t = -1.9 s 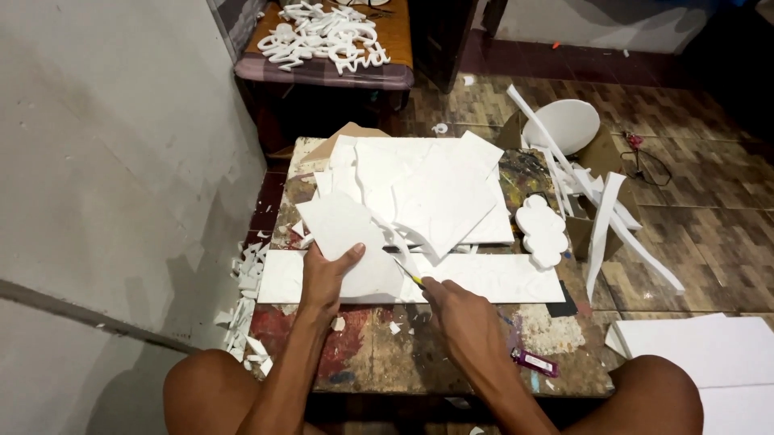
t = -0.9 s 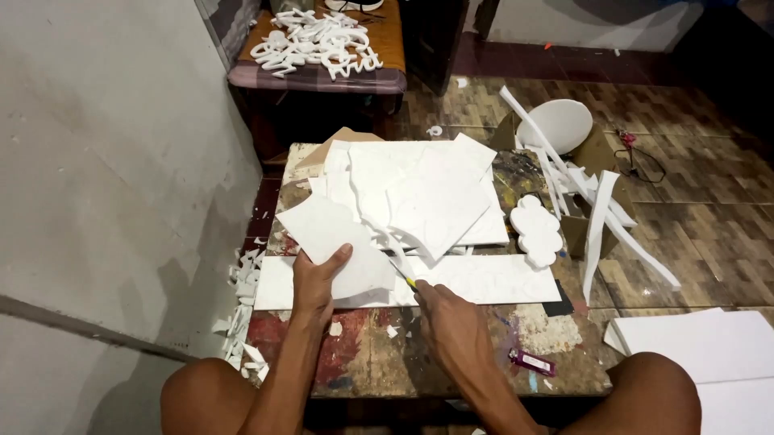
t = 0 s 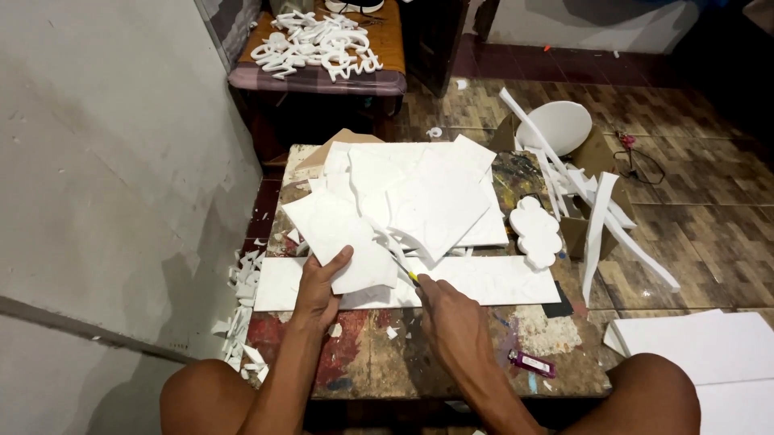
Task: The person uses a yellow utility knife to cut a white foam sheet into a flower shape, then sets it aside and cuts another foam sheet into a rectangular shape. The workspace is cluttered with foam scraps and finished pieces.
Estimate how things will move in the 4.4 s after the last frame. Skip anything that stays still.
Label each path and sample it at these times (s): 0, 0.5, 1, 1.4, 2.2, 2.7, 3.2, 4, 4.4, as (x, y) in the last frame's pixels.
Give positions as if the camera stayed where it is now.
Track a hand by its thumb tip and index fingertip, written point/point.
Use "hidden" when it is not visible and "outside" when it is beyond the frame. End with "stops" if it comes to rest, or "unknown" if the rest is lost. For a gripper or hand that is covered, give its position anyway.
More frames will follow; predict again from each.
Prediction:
white foam piece with scalloped edge: (340, 240) (338, 240) (339, 241) (339, 242) (348, 241) (339, 241) (325, 235) (338, 240) (388, 267)
yellow utility knife: (414, 278) (414, 277) (413, 277) (413, 279) (411, 275) (405, 269) (418, 286) (454, 277) (466, 294)
left hand: (352, 250)/(343, 236) (357, 255)/(346, 236) (359, 257)/(347, 241) (358, 256)/(347, 242) (367, 256)/(358, 243) (360, 254)/(355, 242) (347, 248)/(338, 235) (354, 256)/(343, 242) (389, 280)/(365, 257)
right hand: (431, 304)/(418, 280) (429, 297)/(420, 280) (427, 299)/(419, 282) (426, 300)/(419, 284) (429, 303)/(422, 281) (417, 301)/(415, 288) (424, 307)/(426, 304) (456, 292)/(454, 294) (471, 305)/(472, 299)

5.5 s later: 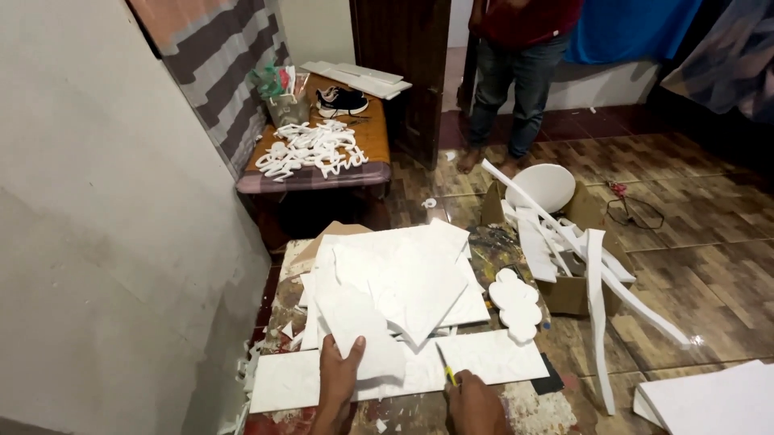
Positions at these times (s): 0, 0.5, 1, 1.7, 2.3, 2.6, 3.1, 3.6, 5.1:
white foam piece with scalloped edge: (359, 331) (341, 333) (343, 332) (348, 330) (338, 328) (323, 344) (342, 354) stops
yellow utility knife: (451, 375) (458, 254) (445, 228) (419, 363) (403, 368) (395, 392) (415, 415) stops
left hand: (360, 335)/(344, 331) (345, 336)/(331, 331) (344, 337)/(334, 327) (352, 338)/(339, 320) (340, 340)/(325, 319) (331, 359)/(313, 342) (350, 365)/(333, 357) stops
right hand: (449, 384)/(456, 388) (460, 256)/(471, 233) (429, 216)/(437, 210) (426, 383)/(424, 358) (409, 386)/(406, 366) (407, 422)/(401, 391) outside/(420, 412) stops

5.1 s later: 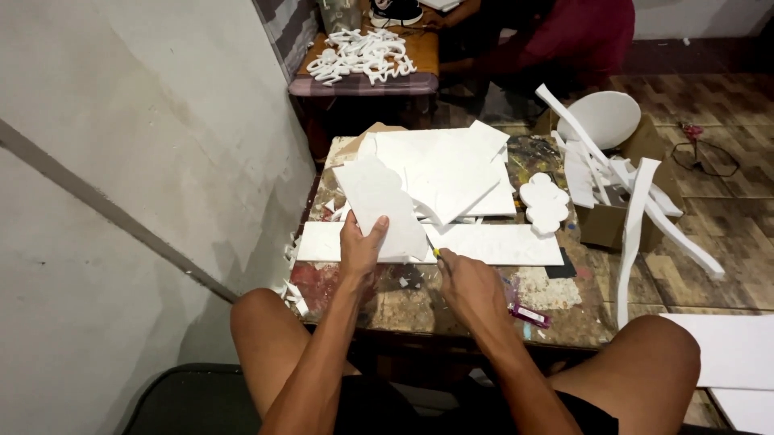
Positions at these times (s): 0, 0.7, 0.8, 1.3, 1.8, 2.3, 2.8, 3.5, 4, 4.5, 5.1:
white foam piece with scalloped edge: (380, 208) (375, 207) (373, 208) (372, 199) (375, 207) (362, 204) (363, 200) (358, 202) stops
left hand: (389, 215)/(373, 213) (393, 220)/(375, 217) (388, 218)/(371, 215) (394, 205)/(375, 204) (391, 213)/(374, 212) (378, 208)/(362, 208) (378, 205)/(362, 204) (374, 208)/(357, 206) stops
right hand: (439, 271)/(441, 259) (432, 268)/(433, 258) (432, 273)/(433, 261) (432, 286)/(437, 262) (445, 281)/(444, 270) (439, 283)/(439, 271) (442, 280)/(441, 267) (436, 271)/(438, 263) stops

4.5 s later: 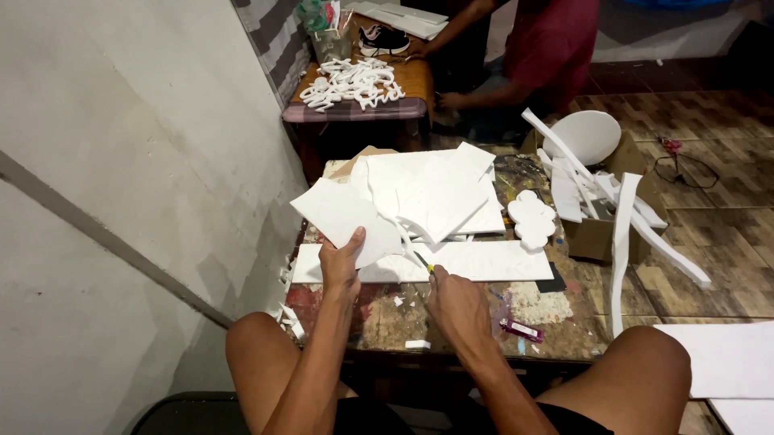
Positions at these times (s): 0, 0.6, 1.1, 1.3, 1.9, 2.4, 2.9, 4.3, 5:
white foam piece with scalloped edge: (347, 222) (346, 221) (346, 221) (347, 221) (348, 222) (348, 224) (352, 225) (363, 227) (404, 249)
yellow utility knife: (432, 268) (432, 269) (433, 268) (432, 269) (433, 267) (434, 268) (438, 260) (421, 257) (451, 232)
left hand: (363, 228)/(348, 229) (363, 225)/(349, 227) (364, 230)/(351, 222) (364, 230)/(353, 224) (364, 230)/(354, 222) (364, 231)/(354, 226) (366, 232)/(355, 225) (378, 236)/(361, 234) (396, 229)/(372, 210)
right hand: (430, 286)/(432, 277) (430, 286)/(434, 277) (434, 281)/(435, 289) (438, 281)/(435, 278) (438, 280)/(435, 278) (437, 285)/(439, 278) (439, 277)/(443, 263) (423, 270)/(425, 265) (456, 245)/(455, 234)

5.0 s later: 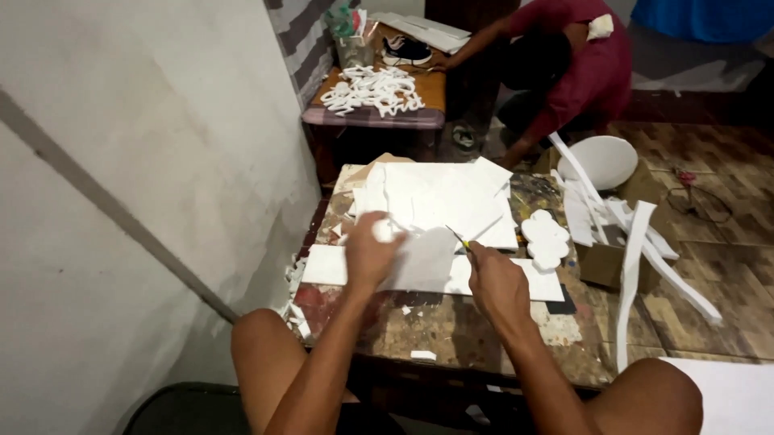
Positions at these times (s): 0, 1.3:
white foam piece with scalloped edge: (417, 257) (431, 275)
yellow utility knife: (467, 244) (474, 273)
left hand: (411, 237)/(389, 216) (436, 255)/(435, 245)
right hand: (471, 258)/(470, 246) (479, 287)/(483, 283)

